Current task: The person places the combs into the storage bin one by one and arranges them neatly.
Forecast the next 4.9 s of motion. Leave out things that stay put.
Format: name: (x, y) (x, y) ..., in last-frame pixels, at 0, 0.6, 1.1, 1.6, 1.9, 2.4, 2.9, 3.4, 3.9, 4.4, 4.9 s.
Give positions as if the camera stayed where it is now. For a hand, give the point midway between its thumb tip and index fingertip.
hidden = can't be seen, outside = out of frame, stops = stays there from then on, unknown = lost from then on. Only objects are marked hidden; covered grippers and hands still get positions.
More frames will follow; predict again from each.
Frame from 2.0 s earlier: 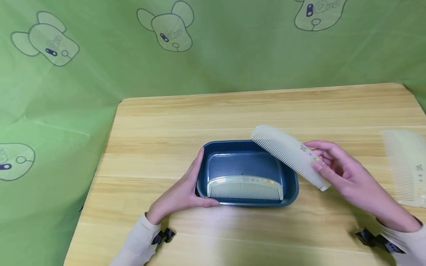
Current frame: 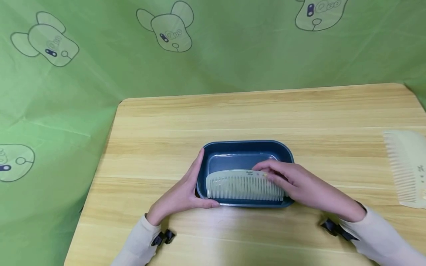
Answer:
right hand: (268, 172) (266, 176) (264, 178) (264, 179) (263, 179) (261, 181) (265, 177) (269, 174) (284, 167) (304, 163) (334, 156)

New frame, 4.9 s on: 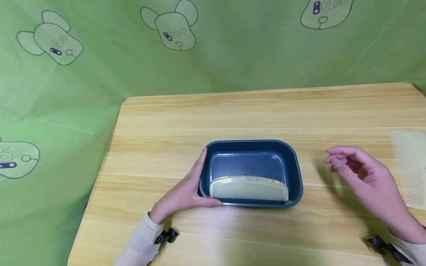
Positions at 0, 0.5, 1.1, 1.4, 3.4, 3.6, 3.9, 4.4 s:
pale translucent comb: (412, 166) (412, 166) (412, 166) (412, 166) hidden hidden hidden (391, 161)
right hand: (339, 157) (353, 154) (376, 148) (385, 151) unknown

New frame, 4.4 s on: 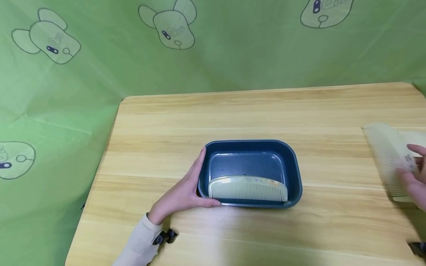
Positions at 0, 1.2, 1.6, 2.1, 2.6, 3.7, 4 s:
pale translucent comb: (392, 162) (362, 154) (351, 154) (335, 157) (313, 165) (281, 175) (278, 176)
right hand: (407, 154) (384, 152) (375, 152) (359, 155) (340, 160) (305, 168) (303, 168)

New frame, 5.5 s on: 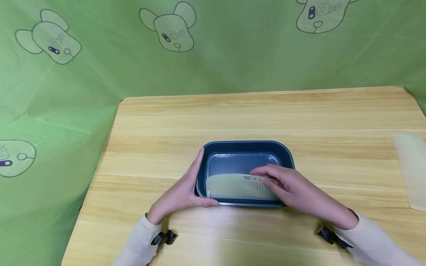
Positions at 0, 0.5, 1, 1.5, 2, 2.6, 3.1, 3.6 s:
right hand: (266, 177) (264, 180) (262, 182) (260, 181) (266, 176) (277, 175) (293, 169) (313, 165)

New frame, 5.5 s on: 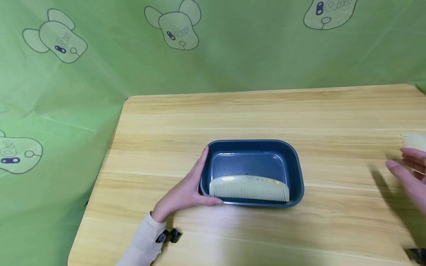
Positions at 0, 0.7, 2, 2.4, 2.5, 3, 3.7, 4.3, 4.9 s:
pale translucent comb: (415, 143) (415, 143) hidden hidden hidden (396, 172) (368, 166) (346, 166) (316, 171)

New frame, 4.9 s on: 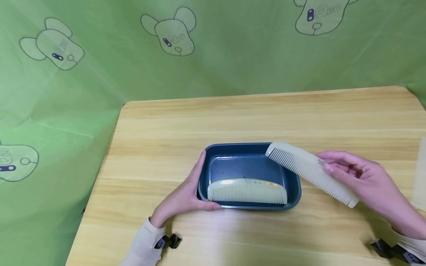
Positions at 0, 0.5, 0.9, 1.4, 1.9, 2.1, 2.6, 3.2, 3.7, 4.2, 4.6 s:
pale translucent comb: (312, 172) (290, 178) (277, 179) (262, 180) (250, 185) (249, 187) (247, 191) stops
right hand: (331, 161) (308, 167) (293, 167) (279, 168) (266, 172) (263, 174) (260, 180) (259, 180) (261, 177) (270, 169) (280, 164)

